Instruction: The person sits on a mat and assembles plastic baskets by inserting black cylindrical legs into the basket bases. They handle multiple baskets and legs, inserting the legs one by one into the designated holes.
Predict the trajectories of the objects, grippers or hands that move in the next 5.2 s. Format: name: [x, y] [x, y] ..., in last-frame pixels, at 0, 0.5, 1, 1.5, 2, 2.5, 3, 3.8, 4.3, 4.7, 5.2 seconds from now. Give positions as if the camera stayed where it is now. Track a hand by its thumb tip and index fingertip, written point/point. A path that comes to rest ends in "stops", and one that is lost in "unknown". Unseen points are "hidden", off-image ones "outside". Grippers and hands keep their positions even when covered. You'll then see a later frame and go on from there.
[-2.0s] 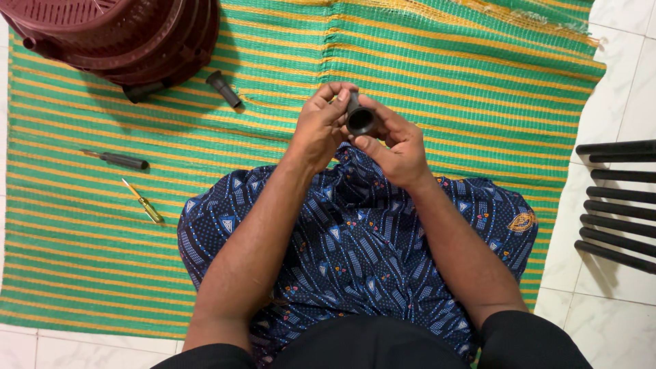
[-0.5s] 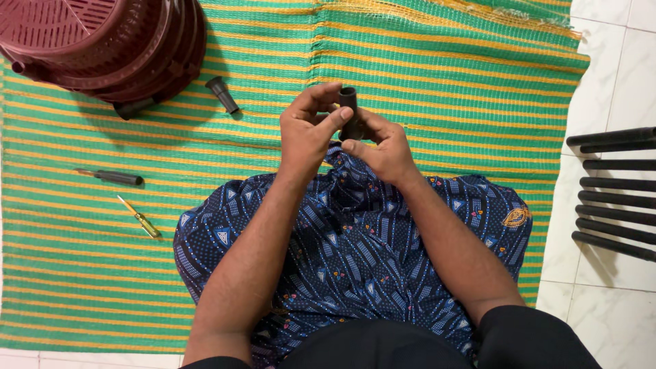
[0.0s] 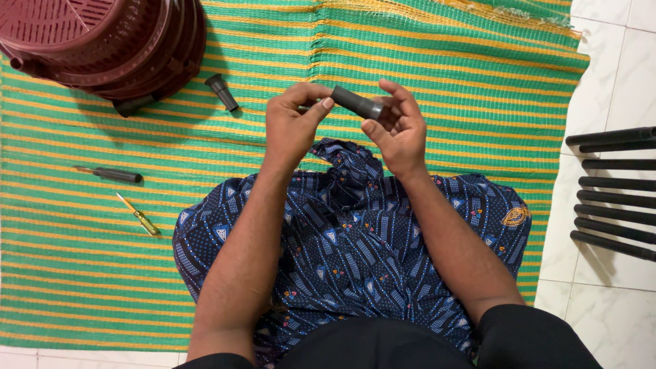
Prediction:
short black flared plastic leg: [358, 105] [371, 125] [393, 100] [564, 230] [583, 242] [569, 227] stops
short black flared plastic leg: [221, 92] [221, 92] [221, 92] [221, 92] [221, 92] [221, 92] [221, 92] [216, 67] [344, 95] [369, 102] [365, 101]
left hand: [331, 101]/[331, 94] [349, 114]/[352, 114] [352, 117]/[354, 119] [410, 134]/[411, 135] [533, 245]/[538, 239] [526, 221]/[528, 217] [338, 115]/[332, 107] [222, 75]/[222, 68] [352, 114]/[347, 83] [356, 115]/[359, 77] [357, 115]/[364, 83]
right hand: [363, 126]/[381, 85] [354, 135]/[367, 101] [376, 115]/[387, 81] [514, 216]/[529, 213] [539, 231]/[592, 243] [529, 239]/[571, 254] [466, 121]/[470, 107] [338, 101]/[330, 99] [366, 100]/[356, 86] [387, 100]/[372, 75] [384, 97]/[367, 68]

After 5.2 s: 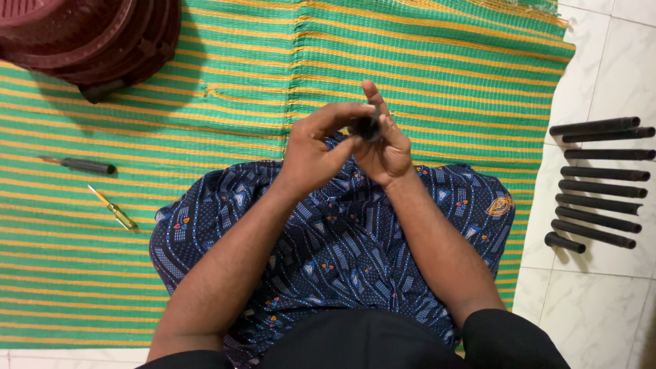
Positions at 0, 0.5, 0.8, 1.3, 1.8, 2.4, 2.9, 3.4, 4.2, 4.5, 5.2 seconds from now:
short black flared plastic leg: [367, 126] [452, 161] [526, 213] [536, 228] [553, 225] stops
short black flared plastic leg: [102, 89] [102, 89] [102, 89] [102, 89] [102, 89] [102, 89] [156, 94] [210, 98] [363, 94] [374, 92] [566, 201]
left hand: [358, 139]/[367, 108] [361, 137]/[365, 136] [430, 156]/[437, 153] [501, 233]/[514, 224] [486, 201]/[491, 189] [164, 81]/[139, 66] [122, 97]/[109, 80] [221, 118]/[217, 106] [354, 113]/[357, 84] [344, 109]/[342, 102] [440, 163]/[441, 166]
right hand: [385, 118]/[368, 86] [440, 178]/[463, 146] [513, 212]/[531, 207] [522, 225]/[543, 225] [531, 206]/[534, 199] [237, 124]/[229, 93] [279, 129]/[273, 108] [313, 123]/[310, 97] [372, 82]/[350, 67] [371, 78]/[357, 67] [537, 204]/[554, 195]

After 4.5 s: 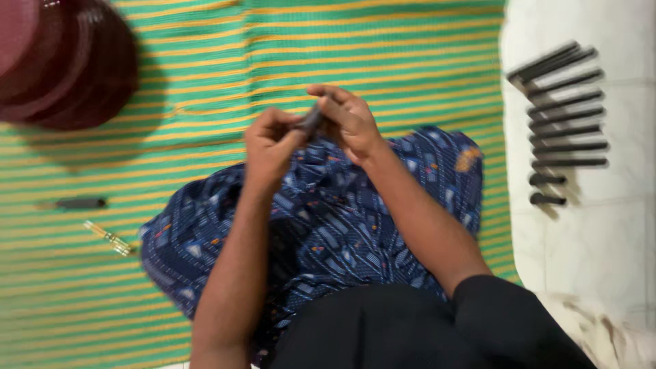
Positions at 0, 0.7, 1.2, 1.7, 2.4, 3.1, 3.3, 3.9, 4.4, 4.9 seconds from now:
short black flared plastic leg: [311, 120] [525, 180] [524, 171] [490, 205] stops
round maroon plastic basket: [15, 31] [15, 31] [15, 31] [15, 31] [15, 31] [15, 31] [15, 31] outside outside outside
left hand: [302, 130]/[298, 124] [409, 166]/[411, 168] [385, 157]/[386, 159] [291, 229]/[304, 236] outside [26, 90]/[58, 104] [37, 88]/[61, 76] [5, 86]/[16, 84] [34, 51]/outside [266, 79]/[255, 57]
right hand: [321, 96]/[308, 87] [520, 186]/[535, 174] [518, 173]/[534, 159] [366, 141]/[373, 97] [184, 131]/[174, 92] [194, 76]/[184, 64] [197, 85]/[186, 75] [227, 102]/[216, 100] [264, 112]/[255, 102] [284, 98]/[294, 55]

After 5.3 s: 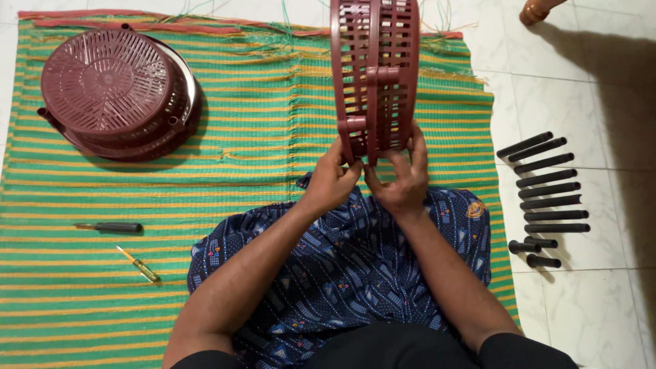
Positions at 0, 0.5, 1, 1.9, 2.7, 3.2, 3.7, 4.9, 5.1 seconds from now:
round maroon plastic basket: [395, 74] [398, 89] [356, 128] hidden [373, 88] stops
round maroon plastic basket: [354, 74] [266, 77] [277, 85] [362, 141] [377, 162] [358, 162] [376, 156] [380, 142] [371, 137]
left hand: [361, 163]/[360, 134] [292, 129]/[285, 112] [295, 133]/[285, 113] [280, 108]/[297, 88] [301, 138]/[292, 97] [307, 139]/[298, 117] [292, 134]/[293, 117] [262, 110]/[286, 94] [288, 130]/[282, 114]
right hand: [363, 160]/[382, 143] [445, 138]/[451, 131] [408, 147]/[426, 131] [423, 173]/[416, 153] [465, 140]/[428, 129] [431, 159]/[423, 120] [442, 164]/[445, 120] [420, 184]/[457, 167] [391, 198]/[425, 164]

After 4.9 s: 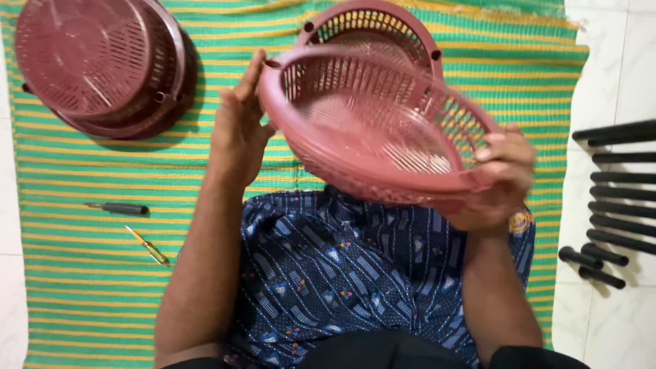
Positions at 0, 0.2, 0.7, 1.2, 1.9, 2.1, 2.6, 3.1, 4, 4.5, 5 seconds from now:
round maroon plastic basket: [371, 43] [371, 43] [371, 43] [371, 43] [371, 43] [371, 43] [371, 43] [351, 99] [340, 171] [349, 178] [324, 151]
round maroon plastic basket: hidden [396, 120] [402, 78] [394, 78] [375, 82] [400, 80] [511, 52] [455, 133] stops
left hand: [219, 89]/[257, 53] [266, 100]/[262, 73] [253, 109]/[214, 57] [262, 111]/[215, 54] [256, 105]/[225, 53] [262, 102]/[233, 50] [281, 100]/[272, 83] [287, 114]/[259, 93] [269, 127]/[267, 104] [260, 118]/[267, 112] [218, 117]/[202, 119]
right hand: [431, 172]/[481, 154] [394, 188]/[437, 159] [412, 168]/[476, 94] [417, 165]/[480, 99] [423, 167]/[472, 94] [436, 151]/[475, 94] [530, 88]/[529, 82] [407, 107]/[416, 99] [517, 155]/[484, 126] [544, 165]/[505, 130] [402, 181]/[398, 150]

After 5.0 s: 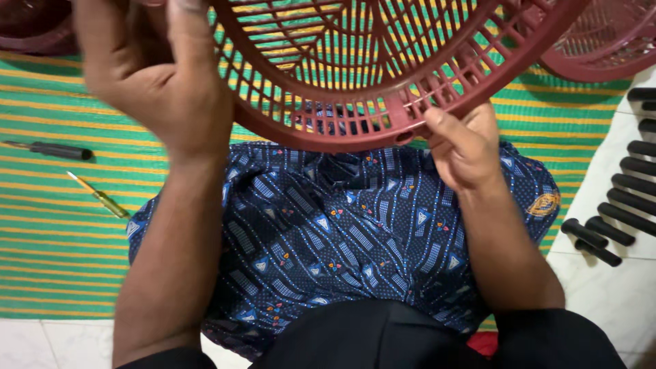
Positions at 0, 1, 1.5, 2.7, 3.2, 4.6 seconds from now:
round maroon plastic basket: [374, 31] [332, 166] [374, 176] [364, 52] outside outside
left hand: outside [226, 30]/[227, 13] [295, 43]/[304, 34] [258, 2]/outside outside [271, 1]/outside
right hand: [431, 112]/[425, 72] [468, 114]/[432, 99] [574, 107]/[490, 92] [460, 52]/[461, 13] outside [470, 43]/outside

